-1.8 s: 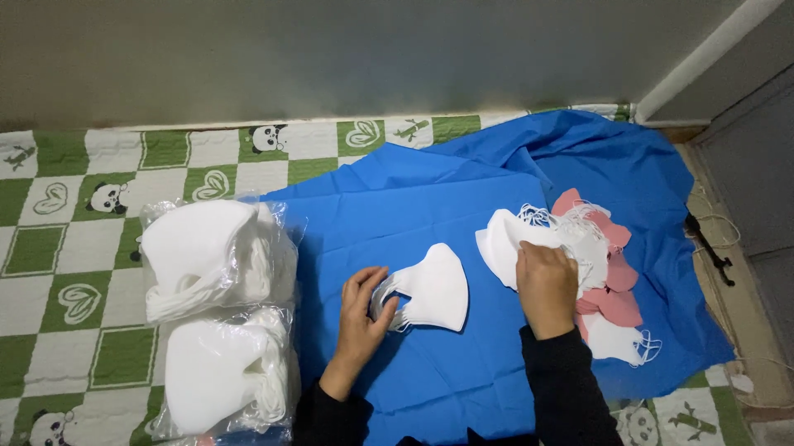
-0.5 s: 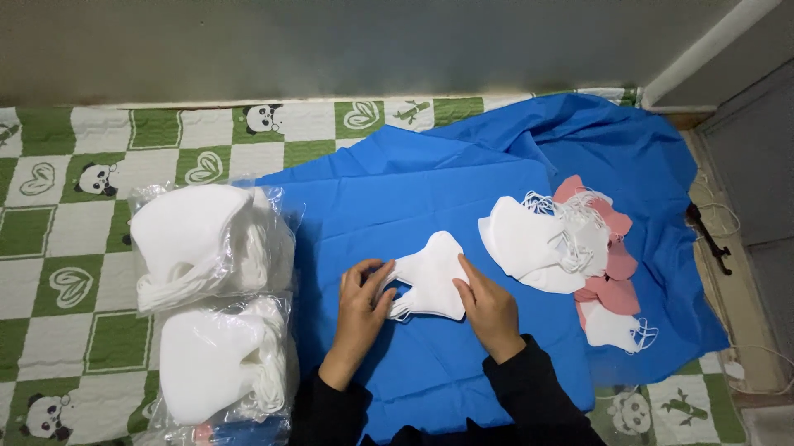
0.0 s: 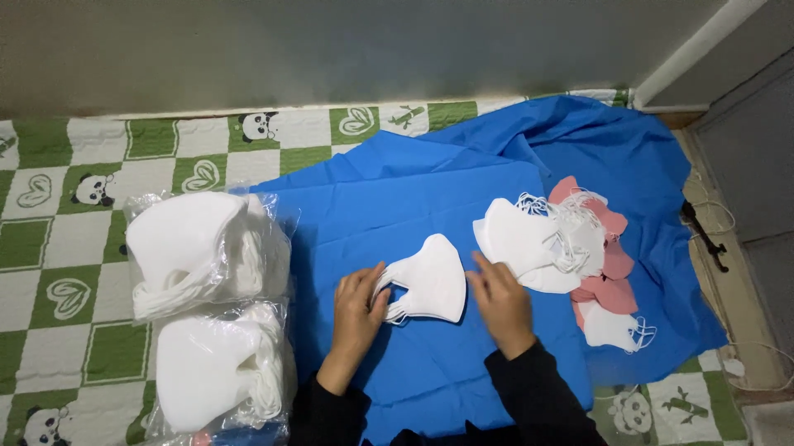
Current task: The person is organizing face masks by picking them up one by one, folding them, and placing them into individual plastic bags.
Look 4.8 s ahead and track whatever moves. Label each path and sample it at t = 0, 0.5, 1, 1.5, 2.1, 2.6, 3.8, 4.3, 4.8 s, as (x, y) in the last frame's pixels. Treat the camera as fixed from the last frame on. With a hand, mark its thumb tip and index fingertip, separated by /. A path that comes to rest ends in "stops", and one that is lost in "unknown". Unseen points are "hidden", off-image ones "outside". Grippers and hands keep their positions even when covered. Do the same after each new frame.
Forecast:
white face mask: (516, 237) (516, 235) (519, 231) (547, 228) (421, 278) (422, 278) (410, 262) (410, 262) hidden
white face mask: hidden hidden hidden (514, 236) (514, 236) (514, 236) (514, 230) (455, 275) (426, 278)
left hand: (389, 294)/(386, 263) (392, 293)/(384, 265) (391, 292)/(384, 265) (392, 293)/(376, 260) (389, 294)/(387, 270) (384, 295)/(385, 266) (395, 296)/(384, 267) (387, 323)/(371, 255) (389, 293)/(387, 270)
right hand: (467, 275)/(473, 253) (495, 262)/(509, 240) (508, 249)/(511, 241) (569, 251)/(572, 239) (457, 295)/(462, 260) (458, 293)/(463, 261) (518, 237)/(519, 239) (499, 287)/(493, 272) (462, 289)/(468, 257)

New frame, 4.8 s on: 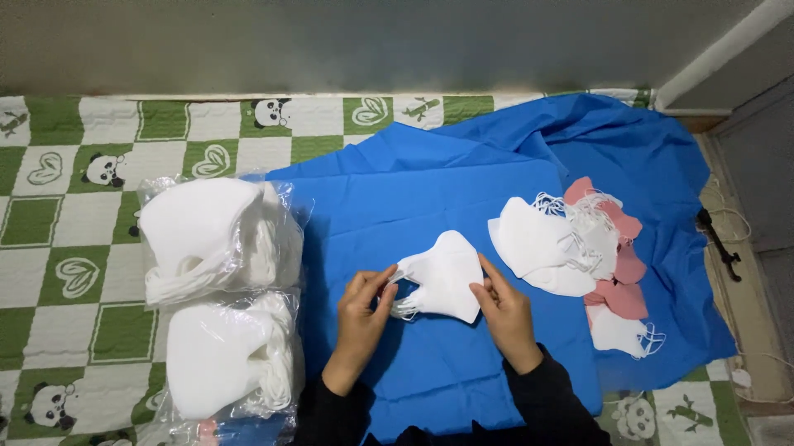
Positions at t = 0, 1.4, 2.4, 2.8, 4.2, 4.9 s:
white face mask: (444, 278) (456, 263) (456, 263) hidden hidden hidden
white face mask: (530, 235) (530, 233) (473, 279) (449, 275) (442, 278) (442, 278)
left hand: (398, 289)/(398, 267) (404, 294)/(400, 260) (398, 329)/(390, 255) (400, 292)/(396, 262) stops
right hand: (472, 289)/(479, 256) (512, 262)/(523, 239) (508, 293)/(505, 283) (485, 287)/(488, 263) (506, 265)/(517, 241) (522, 255)/(518, 238)

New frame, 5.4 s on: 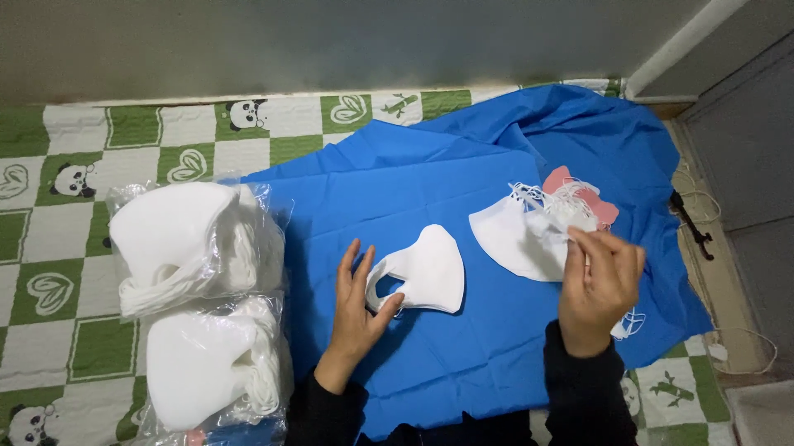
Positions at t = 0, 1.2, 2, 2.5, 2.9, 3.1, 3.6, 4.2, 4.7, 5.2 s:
stack of white face masks: (429, 273) (438, 284) (443, 291) (442, 304) (446, 300) (444, 299) (447, 303) (447, 303) (442, 298) (442, 292)
white face mask: (555, 225) (435, 277) hidden hidden hidden hidden hidden hidden hidden hidden
left hand: (404, 295)/(373, 246) (400, 294)/(383, 260) (430, 299)/(415, 278) (432, 315)/(432, 271) (442, 312)/(429, 268) (442, 310)/(433, 268) (447, 305)/(439, 282) (441, 305)/(440, 288) (398, 315)/(393, 275) (394, 304)/(384, 277)
right hand: (574, 236)/(567, 230) (454, 288)/(478, 252) (445, 302)/(477, 248) (450, 309)/(461, 264) (445, 316)/(470, 267) (431, 339)/(450, 280) (431, 323)/(455, 268) (436, 320)/(462, 262) (457, 292)/(455, 271) (502, 281)/(517, 255)

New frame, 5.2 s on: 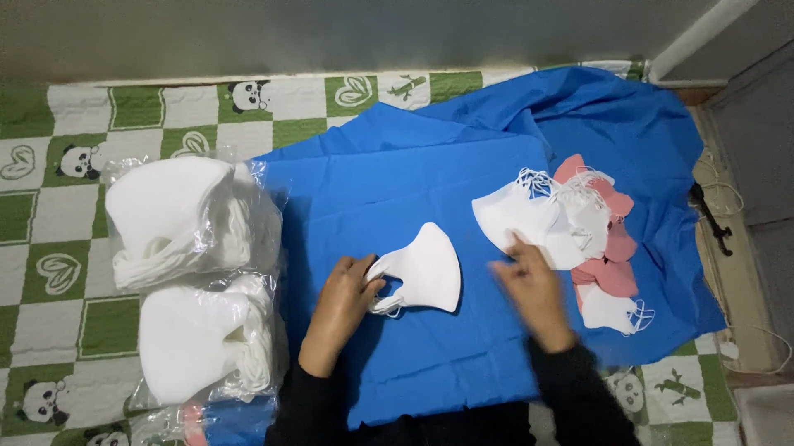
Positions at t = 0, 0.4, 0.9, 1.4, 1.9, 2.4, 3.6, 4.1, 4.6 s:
stack of white face masks: (426, 270) (417, 268) (417, 268) (417, 268) (417, 268) (417, 268) (417, 268) (412, 269) (407, 273)
clear plastic bag: hidden hidden hidden hidden (682, 396) (522, 312) (368, 190) (367, 191) (357, 184)
left hand: (382, 284)/(373, 257) (373, 291)/(364, 255) (379, 279)/(370, 242) (381, 278)/(372, 244) (387, 281)/(373, 242) (447, 317)/(444, 251) (359, 227)/(353, 217) (357, 224)/(356, 198) (360, 220)/(361, 202)
right hand: (492, 263)/(509, 237) (571, 362)/(576, 340) (517, 424)/(527, 398) (541, 386)/(553, 364) (683, 363)/(659, 333) (584, 292)/(547, 224) (445, 240)/(471, 208) (423, 267)/(459, 229) (418, 271)/(446, 245)

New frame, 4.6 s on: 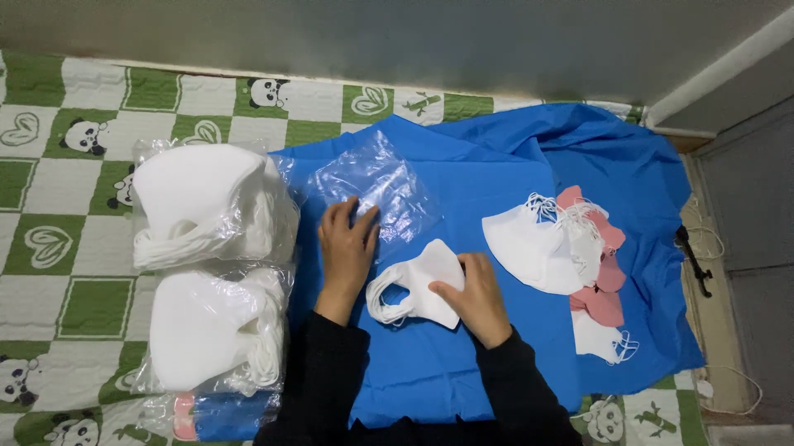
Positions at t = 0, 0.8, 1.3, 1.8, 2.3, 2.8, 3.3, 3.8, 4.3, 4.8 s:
stack of white face masks: (427, 285) (413, 274) (414, 267) (415, 263) (418, 255) (430, 241) (432, 226) (425, 215) stops
clear plastic bag: (376, 192) (402, 205) (406, 201) (408, 201) (408, 201) (410, 200) (406, 202) stops
left hand: (374, 228)/(377, 211) (394, 235)/(398, 225) (395, 239)/(404, 227) (382, 248)/(394, 225) (377, 248)/(382, 227) (373, 247)/(378, 235) (377, 246)/(381, 234) (373, 251)/(383, 237) (379, 259)/(385, 231) (402, 255)/(416, 236)
right hand: (427, 284)/(455, 262) (418, 266)/(421, 239) (419, 260)/(416, 252) (417, 285)/(422, 248) (429, 284)/(412, 259) (429, 271)/(412, 246) (425, 257)/(399, 226) (408, 241)/(389, 206) (420, 250)/(419, 219) (422, 256)/(430, 230)

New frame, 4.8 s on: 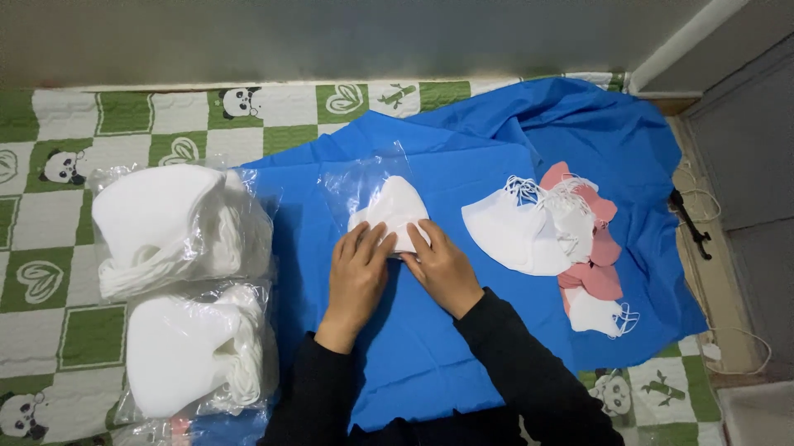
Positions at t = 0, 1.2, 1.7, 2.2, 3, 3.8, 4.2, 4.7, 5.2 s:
clear plastic bag: (377, 201) (385, 206) (388, 206) (391, 207) (391, 208) (393, 209) (392, 209) (395, 211) (393, 225)
left hand: (385, 255)/(396, 235) (392, 243)/(391, 252) (393, 250)/(396, 248) (376, 262)/(372, 257) (372, 251)/(371, 248) (378, 262)/(367, 232) (380, 259)/(366, 228) (416, 240)/(403, 228) (371, 257)/(375, 249)
right hand: (406, 253)/(410, 226) (395, 276)/(391, 268) (399, 281)/(396, 284) (394, 283)/(381, 271) (394, 287)/(378, 272) (394, 289)/(379, 273) (395, 292)/(382, 279) (393, 299)/(393, 296) (416, 294)/(398, 280)

